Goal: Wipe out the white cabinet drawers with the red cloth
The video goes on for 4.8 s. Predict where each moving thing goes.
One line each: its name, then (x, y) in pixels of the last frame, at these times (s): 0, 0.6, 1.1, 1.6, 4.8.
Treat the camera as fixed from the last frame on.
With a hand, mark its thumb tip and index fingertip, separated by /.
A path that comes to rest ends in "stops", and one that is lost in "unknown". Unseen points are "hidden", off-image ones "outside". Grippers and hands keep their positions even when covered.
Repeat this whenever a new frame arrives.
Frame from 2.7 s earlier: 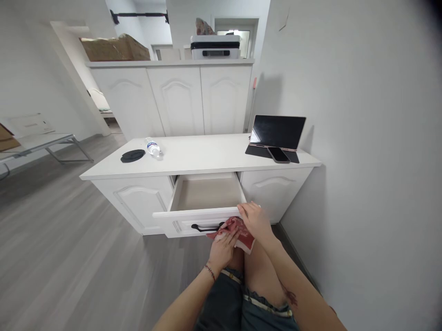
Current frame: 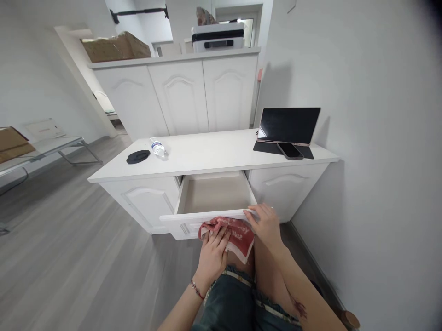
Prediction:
red cloth: (229, 236) (170, 245) (172, 259) (173, 273) (177, 265)
white drawer with black handle: (215, 213) (216, 211) (215, 204) (215, 196) (214, 185)
left hand: (223, 249)/(231, 231) (168, 259)/(167, 247) unknown
right hand: (246, 211)/(247, 210) (243, 209)/(247, 207) (240, 198)/(242, 187) (236, 185)/(237, 174) (218, 224)/(216, 217)

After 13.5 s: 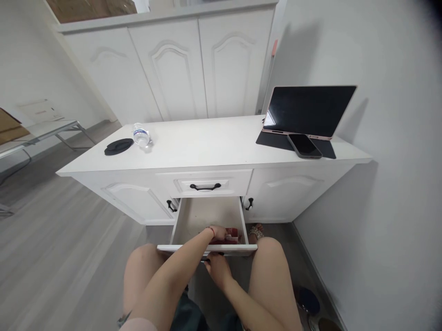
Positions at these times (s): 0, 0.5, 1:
red cloth: (227, 235) (213, 225) (168, 246)
left hand: (225, 243)/(226, 244) (211, 226)/(213, 227) (160, 252)/(160, 246)
right hand: (207, 262)/(207, 261) (208, 263)/(205, 261) (207, 249)/(204, 248)

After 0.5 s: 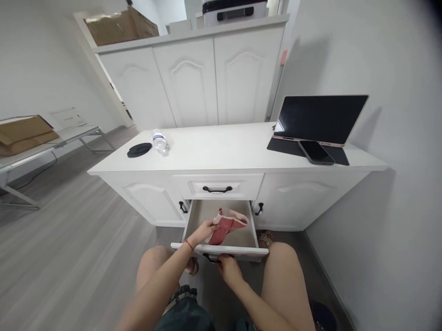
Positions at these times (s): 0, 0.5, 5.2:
red cloth: (224, 226) (183, 243) (168, 243)
white drawer with black handle: (220, 244) (220, 236) (221, 211)
left hand: (222, 227)/(224, 228) (176, 248)/(176, 242) (164, 244)/(167, 237)
right hand: (219, 264)/(216, 262) (217, 250)/(215, 249) (218, 256)/(217, 252)

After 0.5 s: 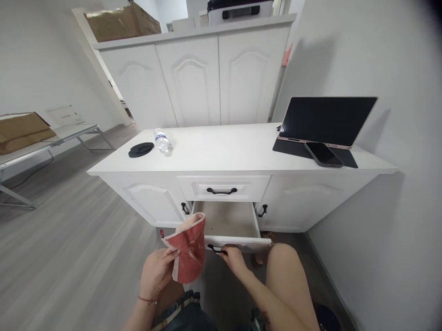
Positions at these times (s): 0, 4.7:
red cloth: (188, 246) (171, 246)
white drawer with black handle: (224, 238) (223, 212)
left hand: (181, 252)/(180, 246) (168, 248)/(170, 240)

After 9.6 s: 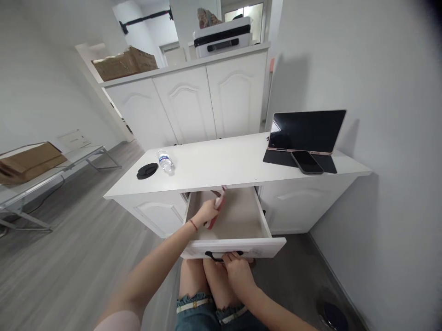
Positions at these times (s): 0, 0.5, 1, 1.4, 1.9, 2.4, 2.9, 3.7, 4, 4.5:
red cloth: (216, 207) (231, 210) (243, 213) (239, 201) (220, 200) (209, 203) (209, 212) (230, 225) (233, 218) (230, 206)

